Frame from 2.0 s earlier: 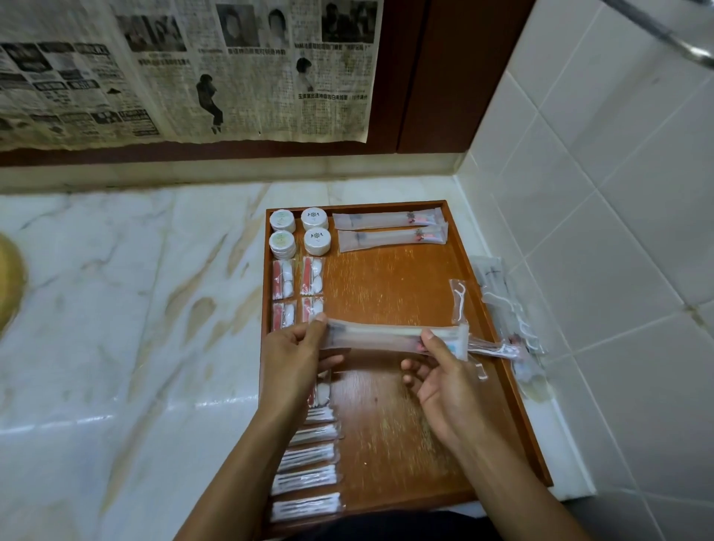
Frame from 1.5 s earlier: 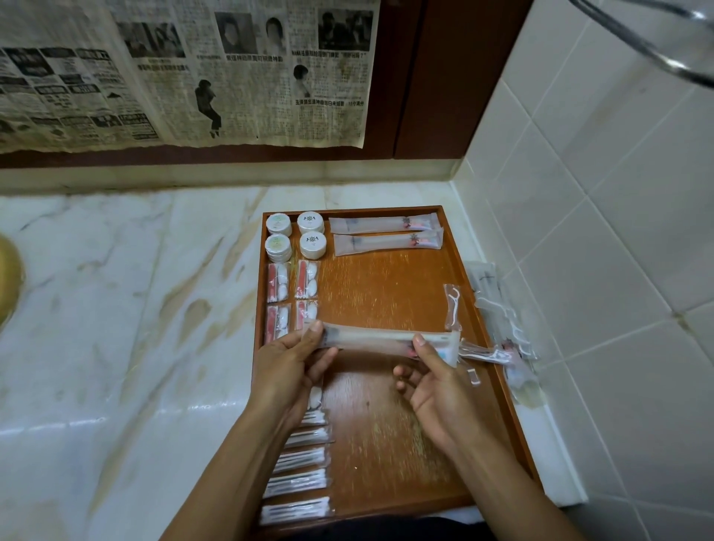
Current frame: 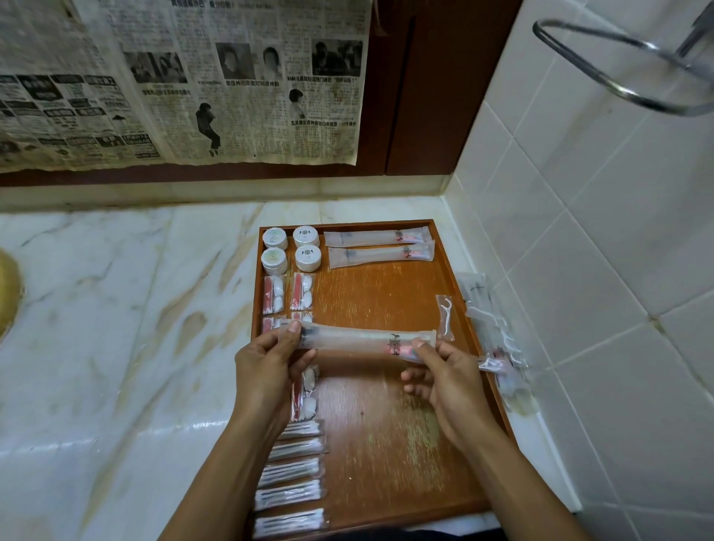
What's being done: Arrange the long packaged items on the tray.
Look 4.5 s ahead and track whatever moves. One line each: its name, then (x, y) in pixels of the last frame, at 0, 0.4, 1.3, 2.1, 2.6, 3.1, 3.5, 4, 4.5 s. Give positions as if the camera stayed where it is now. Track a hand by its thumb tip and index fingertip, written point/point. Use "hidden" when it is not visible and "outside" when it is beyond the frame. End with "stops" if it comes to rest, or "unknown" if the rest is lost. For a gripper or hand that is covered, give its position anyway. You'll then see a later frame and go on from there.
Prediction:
long frosted toothbrush packet: (366, 341) (362, 343) (379, 291) (385, 277) stops
left hand: (296, 323)/(308, 326) (292, 325)/(303, 328) (316, 282)/(315, 290) (332, 272)/(329, 281) (334, 271)/(332, 277) (332, 268)/(329, 277) (346, 260)/(344, 271) (421, 296)/(419, 299) (467, 336)/(467, 340)
right hand: (413, 345)/(404, 349) (411, 344)/(402, 347) (450, 279)/(444, 280) (435, 258)/(441, 259) (433, 258)/(441, 257) (433, 255)/(443, 253) (452, 246)/(451, 248) (499, 336)/(498, 341) (522, 346)/(520, 355)

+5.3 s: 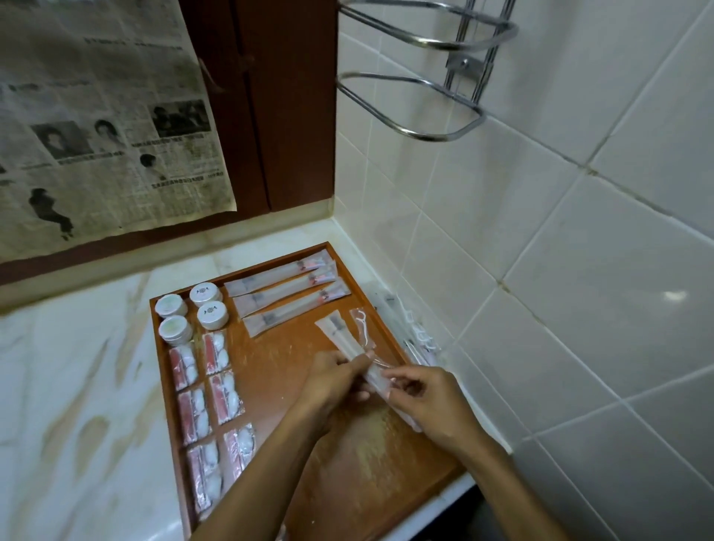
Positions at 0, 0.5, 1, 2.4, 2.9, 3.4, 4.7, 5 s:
long frosted toothbrush packet: (366, 368) (328, 363) (302, 370) (310, 382) (315, 385) (310, 383) (308, 386) (304, 390)
left hand: (374, 352)/(376, 369) (325, 363)/(328, 363) (257, 368)/(259, 366) (237, 387)/(253, 381) (242, 387)/(260, 390) (235, 389)/(252, 390) (235, 387)/(254, 391) (237, 394)/(249, 396)
right hand: (384, 391)/(379, 370) (379, 378)/(376, 366) (352, 357)/(346, 362) (354, 372)/(350, 369) (359, 371)/(354, 367) (349, 376)/(347, 373) (346, 372)/(339, 375) (351, 370)/(340, 375)

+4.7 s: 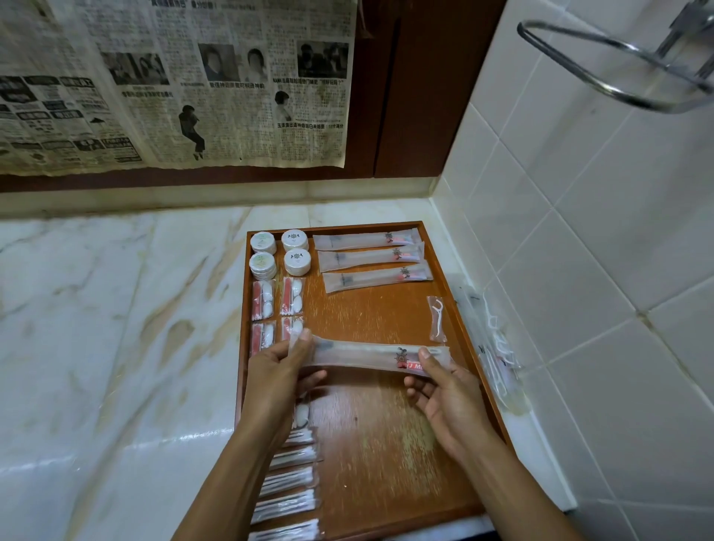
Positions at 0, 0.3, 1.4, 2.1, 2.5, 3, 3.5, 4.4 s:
long frosted toothbrush packet: (375, 356) (369, 359) (369, 318) (389, 308) (384, 301) stops
left hand: (308, 333)/(323, 343) (308, 340)/(316, 346) (315, 307)/(315, 315) (334, 309)/(331, 321) (335, 295)/(331, 313) (340, 293)/(331, 302) (340, 296)/(330, 306) (335, 288)/(331, 292)
right hand: (417, 355)/(408, 357) (422, 355)/(409, 357) (420, 308)/(418, 320) (445, 285)/(441, 290) (429, 280)/(434, 278) (426, 279)/(434, 277) (427, 277)/(432, 276) (435, 364)/(431, 353)

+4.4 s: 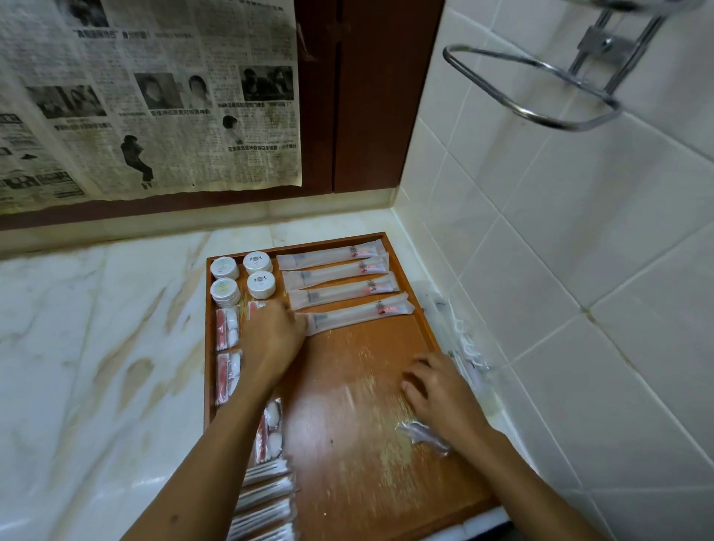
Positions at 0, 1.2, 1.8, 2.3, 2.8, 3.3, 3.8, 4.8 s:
long frosted toothbrush packet: hidden (454, 334) (469, 329) (458, 334) (418, 332) (340, 361) (313, 390) (325, 407)
wrapped white floss pick: (430, 435) (436, 482) stops
left hand: (300, 309)/(297, 314) (460, 362)/(457, 365) (449, 359)/(452, 350) (440, 353)/(441, 366) (432, 333)/(435, 347) (344, 350)/(349, 358) (266, 367)/(278, 374) (269, 382)/(284, 387)
right hand: (406, 375)/(402, 364) (481, 386)/(479, 381) (505, 355)/(491, 354) (473, 372)/(489, 347) (459, 394)/(445, 380) (399, 385)/(392, 372) (353, 398)/(348, 402) (363, 409)/(361, 427)

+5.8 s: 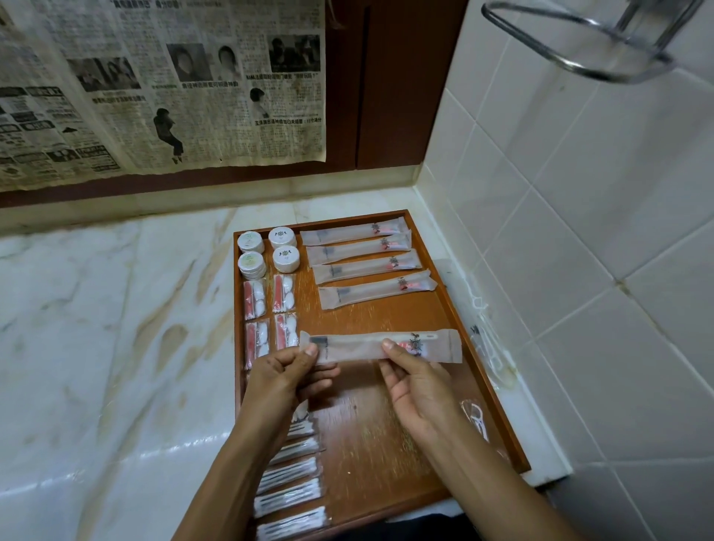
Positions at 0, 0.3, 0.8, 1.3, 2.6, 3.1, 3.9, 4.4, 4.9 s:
long frosted toothbrush packet: (380, 347) (386, 352) (389, 346) (389, 348) (370, 342) (364, 347) (367, 346) (367, 349) (367, 352)
left hand: (314, 351)/(330, 355) (319, 351)/(334, 359) (315, 345)/(331, 350) (318, 340)/(324, 338) (298, 333)/(303, 332) (290, 333)/(296, 331) (299, 337)/(304, 334) (287, 333)/(298, 334) (299, 340)/(305, 337)
right hand: (381, 347)/(391, 338) (381, 353)/(395, 340) (397, 332)/(400, 335) (393, 341)/(396, 332) (423, 329)/(411, 334) (411, 355)/(416, 326) (391, 343)/(396, 336) (411, 335)/(395, 346) (411, 342)/(391, 365)

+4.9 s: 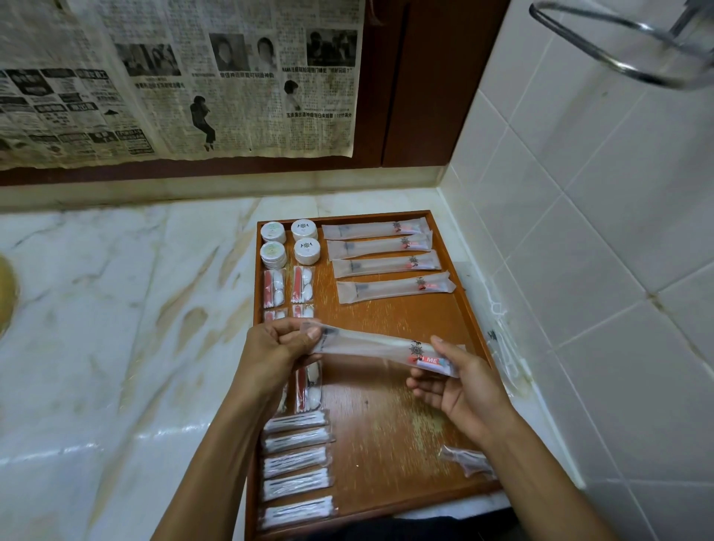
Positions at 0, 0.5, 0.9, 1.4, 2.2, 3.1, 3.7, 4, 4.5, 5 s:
long frosted toothbrush packet: (384, 348) (385, 347) (384, 350) (382, 347) (406, 274) (405, 261) (469, 297) stops
left hand: (318, 331)/(323, 328) (310, 328)/(315, 327) (305, 330)/(316, 331) (307, 328)/(315, 334) (358, 300)/(349, 315) (350, 292)/(337, 307) (424, 312)/(420, 324) (466, 324)/(459, 325) (474, 274)/(459, 263) (483, 247)/(477, 252)
right hand: (428, 341)/(408, 362) (440, 344)/(429, 345) (440, 345)/(429, 346) (439, 341)/(430, 342) (456, 284)/(458, 291) (469, 268)/(466, 274) (534, 321)/(523, 311) (534, 365)/(523, 353) (511, 351)/(496, 356) (510, 353)/(493, 326)

